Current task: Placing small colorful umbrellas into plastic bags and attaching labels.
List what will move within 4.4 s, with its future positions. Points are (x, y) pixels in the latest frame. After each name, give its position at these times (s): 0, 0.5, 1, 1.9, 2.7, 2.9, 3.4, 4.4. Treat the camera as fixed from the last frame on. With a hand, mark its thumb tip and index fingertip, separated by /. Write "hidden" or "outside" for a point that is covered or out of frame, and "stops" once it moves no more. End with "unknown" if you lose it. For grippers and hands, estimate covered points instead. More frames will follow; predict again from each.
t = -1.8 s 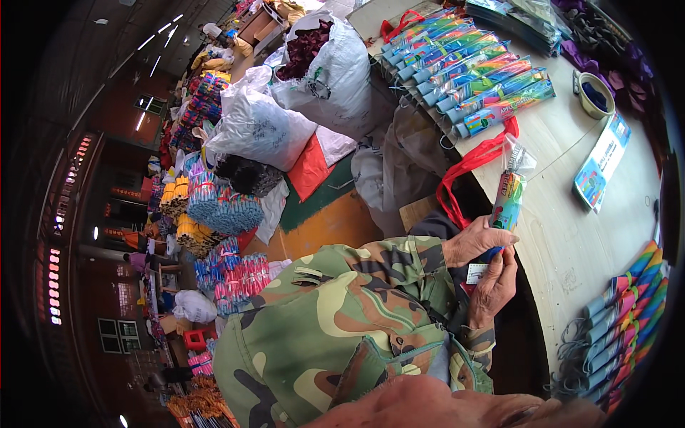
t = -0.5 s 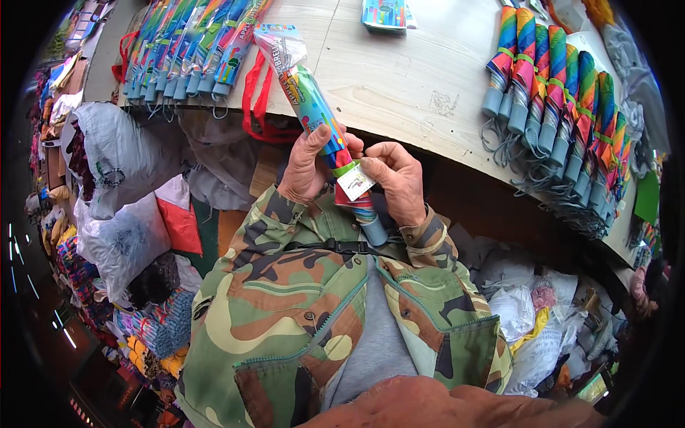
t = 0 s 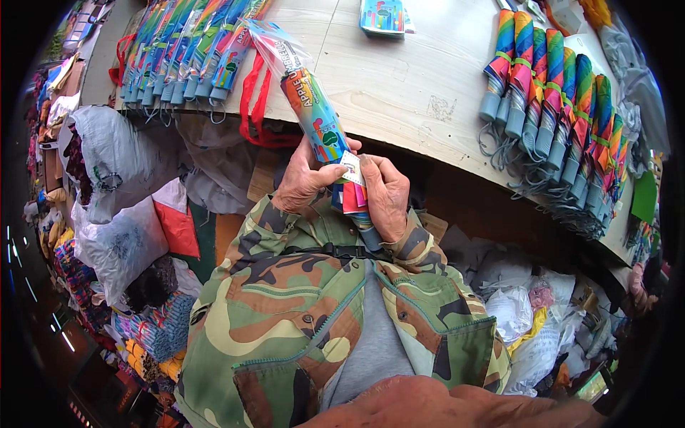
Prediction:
folded rainbow umbrella: (334, 155) (306, 149) (306, 144) (308, 133) (305, 73) (269, 100) (263, 92) (134, 42)
printed clear plastic sleeve: (305, 96) (264, 84) (273, 82) (280, 94) (296, 61) (259, 88) (251, 79) (135, 37)
left hand: (345, 169)/(338, 129) (300, 126)/(318, 111) (323, 122)/(324, 113) (273, 87)/(304, 92) (347, 105)/(357, 106) (264, 72)/(296, 73) (325, 111)/(324, 99) (145, 69)/(129, 82)
right hand: (361, 161)/(357, 159) (331, 190)/(338, 163) (338, 184)/(342, 152) (330, 161)/(331, 166) (356, 133)/(349, 158) (337, 170)/(343, 180) (323, 139)/(324, 147) (407, 112)/(413, 106)

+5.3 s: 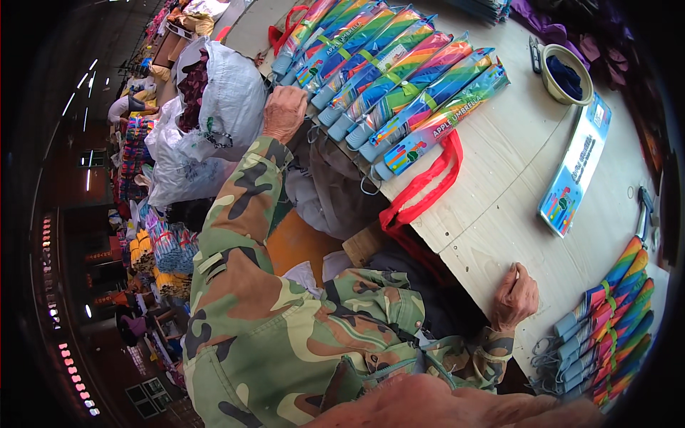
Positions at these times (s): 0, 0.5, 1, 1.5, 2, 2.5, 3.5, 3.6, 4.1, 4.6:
folded rainbow umbrella: hidden hidden hidden hidden (600, 324) (552, 412) (503, 403) (513, 371) (486, 398) (530, 345)
left hand: (305, 100)/(307, 89) (333, 105)/(334, 95) (331, 109)/(336, 98) (327, 177)/(331, 167) (398, 271)/(412, 272) (501, 314)/(506, 296) (460, 329)/(461, 317) (472, 306)/(471, 291) (503, 329)/(520, 284) (570, 123)/(563, 105)
right hand: (515, 266)/(520, 265) (516, 266)/(521, 262) (519, 265)/(523, 262) (554, 295)/(566, 293) (571, 313)/(586, 321) (519, 346)/(533, 328) (564, 323)/(578, 289) (554, 292)/(564, 268) (471, 318)/(476, 306) (496, 317)/(509, 316)

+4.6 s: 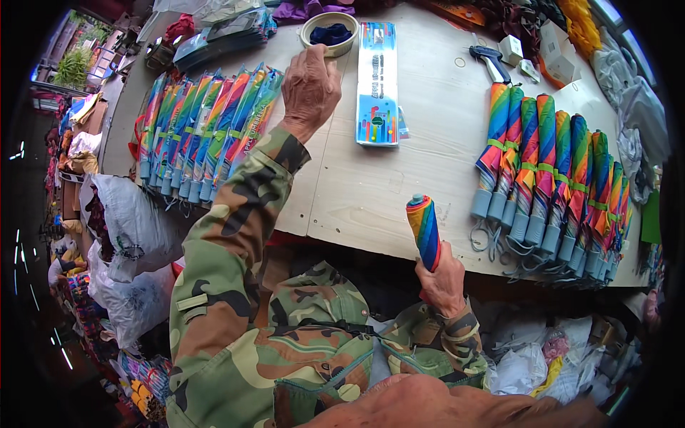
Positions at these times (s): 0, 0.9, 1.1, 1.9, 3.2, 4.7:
folded rainbow umbrella: (429, 248) (429, 268) (428, 262) (438, 247) (426, 240) (407, 242)
printed clear plastic sleeve: (377, 81) (377, 81) (377, 81) (379, 83) (390, 154) (378, 155)
left hand: (340, 61)/(326, 54) (361, 80)/(361, 63) (374, 151)/(376, 130) (378, 144)/(374, 143) (399, 210)/(396, 206) (392, 194)/(382, 200)
right hand: (418, 258)/(432, 248) (417, 273)/(434, 255) (416, 268)/(432, 251) (426, 254)/(439, 246) (426, 256)/(440, 225) (410, 259)/(416, 227)

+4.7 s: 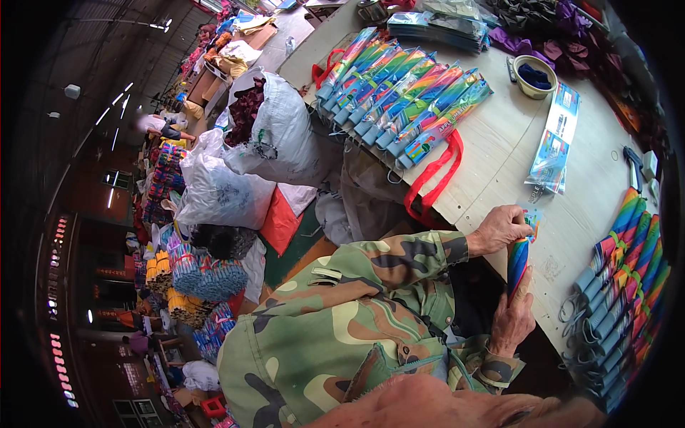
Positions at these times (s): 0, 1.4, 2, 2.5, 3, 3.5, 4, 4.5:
folded rainbow umbrella: (517, 278) (492, 271) (487, 274) (490, 276) (493, 279) (488, 276) (495, 281) (497, 280)
printed clear plastic sleeve: (537, 193) (528, 180) (524, 178) (528, 181) (533, 180) (525, 180) (532, 178) (535, 179)
left hand: (530, 231)/(520, 231) (508, 200)/(518, 212) (502, 207)/(508, 207) (500, 202)/(511, 214) (502, 206)/(518, 219) (501, 206)/(511, 212) (508, 214)/(521, 215) (505, 213)/(521, 230)
right hand: (508, 295)/(533, 268) (489, 273)/(492, 258) (484, 275)/(487, 260) (488, 275)/(486, 266) (494, 277)/(488, 274) (489, 272)/(485, 270) (499, 275)/(490, 272) (503, 276)/(492, 274)

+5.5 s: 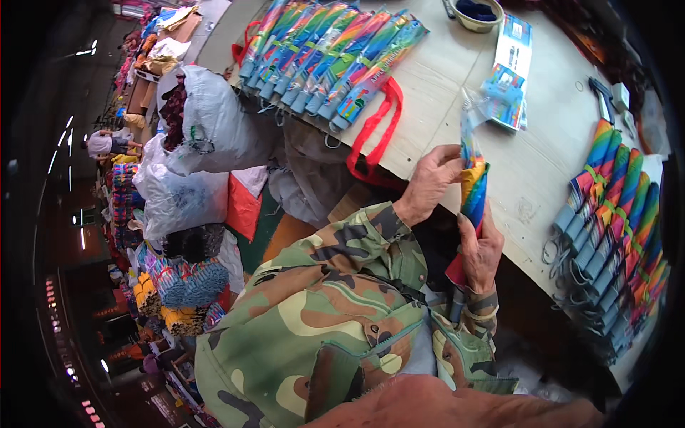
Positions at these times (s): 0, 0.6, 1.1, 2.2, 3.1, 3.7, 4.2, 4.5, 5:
folded rainbow umbrella: (470, 227) (449, 218) (459, 229) (439, 211) (434, 215) (433, 216) (435, 210) (428, 207) (427, 205)
printed clear plastic sleeve: (476, 112) (454, 109) (463, 115) (428, 115) (423, 119) (428, 122) (425, 124) (413, 121) (415, 117)
left hand: (463, 160)/(468, 154) (447, 152)/(457, 162) (459, 171)/(474, 170) (447, 158)/(448, 166) (447, 163)/(448, 167) (459, 187)/(453, 179) (453, 184)/(445, 172) (438, 158)/(436, 160) (432, 157)/(439, 161)
right hand: (463, 218)/(480, 194) (443, 225)/(466, 195) (456, 220)/(451, 214) (456, 210)/(468, 200) (466, 215)/(446, 217) (456, 210)/(441, 211) (439, 208)/(454, 187) (432, 212)/(441, 192) (430, 204)/(429, 200)

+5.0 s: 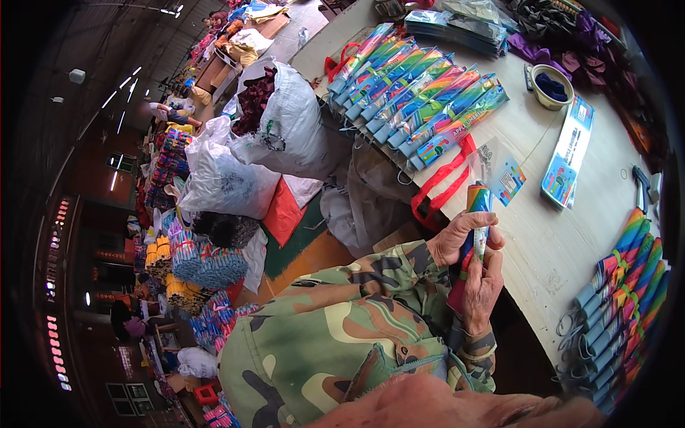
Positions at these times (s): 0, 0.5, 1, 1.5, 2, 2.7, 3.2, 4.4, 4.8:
folded rainbow umbrella: (472, 255) (461, 246) (468, 241) (482, 210) (490, 176) (386, 78) (360, 58) (366, 62) (366, 62)
printed clear plastic sleeve: (482, 173) (466, 172) (478, 165) (476, 168) (489, 158) (392, 66) (365, 53) (370, 59) (370, 59)
folded rainbow umbrella: (612, 260) (612, 260) (612, 260) (612, 260) (612, 260) (612, 260) (612, 260) (615, 263) (545, 274)
left hand: (488, 213)/(491, 218) (457, 172)/(478, 195) (478, 201)/(490, 214) (495, 216)/(501, 223) (496, 234)/(505, 239) (392, 98)/(375, 96) (365, 72)/(336, 60) (443, 159)/(445, 134) (532, 284)/(526, 286)
right hand: (475, 255)/(475, 251) (463, 251)/(475, 229) (476, 234)/(477, 230) (476, 271)/(494, 260) (490, 249)/(522, 230) (487, 262)/(517, 247) (518, 264)/(533, 261) (580, 286)/(602, 289) (498, 298)/(509, 290)

